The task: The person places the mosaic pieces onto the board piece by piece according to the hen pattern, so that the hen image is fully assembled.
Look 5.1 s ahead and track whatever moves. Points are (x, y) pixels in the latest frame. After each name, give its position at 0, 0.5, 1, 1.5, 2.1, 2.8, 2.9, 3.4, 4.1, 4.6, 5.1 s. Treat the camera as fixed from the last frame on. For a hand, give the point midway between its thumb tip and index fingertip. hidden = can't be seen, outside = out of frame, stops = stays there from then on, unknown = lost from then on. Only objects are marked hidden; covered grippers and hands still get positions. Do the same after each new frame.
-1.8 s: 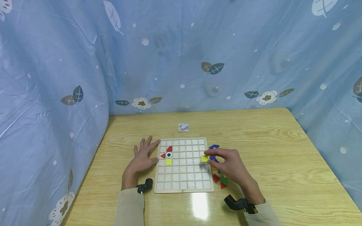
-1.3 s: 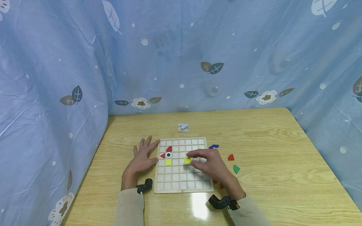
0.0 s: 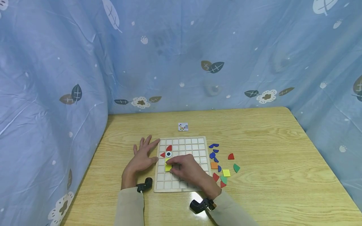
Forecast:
green quarter-circle tile: (236, 168) (236, 168) (236, 168) (236, 168) (236, 168) (233, 167) (233, 167) (233, 168) (208, 169) (182, 172) (170, 175)
right hand: (168, 168) (166, 169) (166, 173) (198, 170) (240, 171) (234, 169) (235, 169) (236, 169) (211, 170) (184, 173) (170, 176)

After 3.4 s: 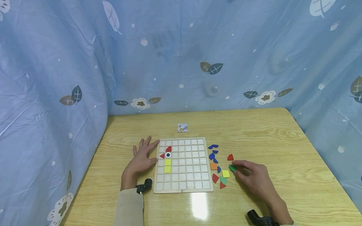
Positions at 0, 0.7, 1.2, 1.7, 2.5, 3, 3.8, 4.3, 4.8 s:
green quarter-circle tile: (232, 168) (208, 169) (182, 173) (170, 176) stops
right hand: (236, 170) (211, 171) (184, 173) (170, 177) (166, 182) (175, 183) (220, 177) (230, 174) (229, 174)

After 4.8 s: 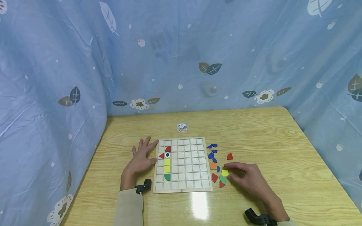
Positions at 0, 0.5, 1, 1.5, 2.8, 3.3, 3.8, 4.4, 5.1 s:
yellow square tile: (225, 173) (225, 172) (218, 170) (200, 172) (174, 177) stops
right hand: (228, 173) (228, 174) (222, 172) (204, 173) (175, 177) (174, 177) (188, 180) (220, 188) (233, 181)

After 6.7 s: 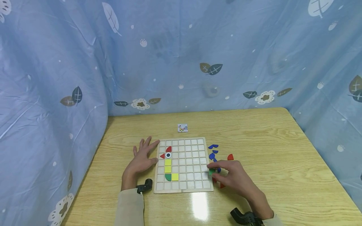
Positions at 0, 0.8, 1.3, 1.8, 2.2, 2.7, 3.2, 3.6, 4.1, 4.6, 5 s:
green quarter-circle tile: (212, 173) (187, 176) (182, 177) stops
red quarter-circle tile: (214, 180) (214, 180) (214, 180) (214, 180) (214, 180) (214, 180) (214, 180) (214, 180) (215, 179) (216, 177) (212, 172)
right hand: (212, 173) (186, 177) (180, 179) (180, 177) (179, 177) (189, 177) (220, 180) (221, 182) (215, 181) (218, 179) (214, 174)

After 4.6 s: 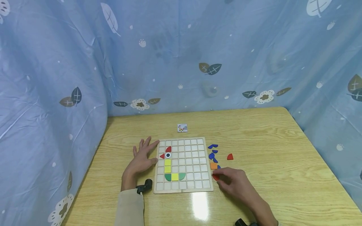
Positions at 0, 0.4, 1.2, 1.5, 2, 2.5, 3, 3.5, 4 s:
red quarter-circle tile: (216, 177) (212, 172) (184, 165) (178, 166) (176, 169) stops
right hand: (217, 179) (213, 174) (184, 166) (179, 167) (175, 169) (173, 171) (173, 171) (187, 171) (211, 172)

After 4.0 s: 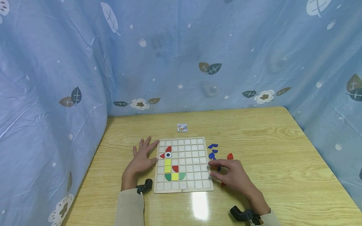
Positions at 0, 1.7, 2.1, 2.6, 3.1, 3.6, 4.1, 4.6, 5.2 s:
orange square tile: (214, 167) (213, 166) (213, 166) (209, 164) (194, 164) (185, 166) (182, 168) stops
right hand: (211, 171) (215, 167) (214, 167) (211, 164) (196, 165) (186, 167) (183, 169) (182, 169) (197, 163)

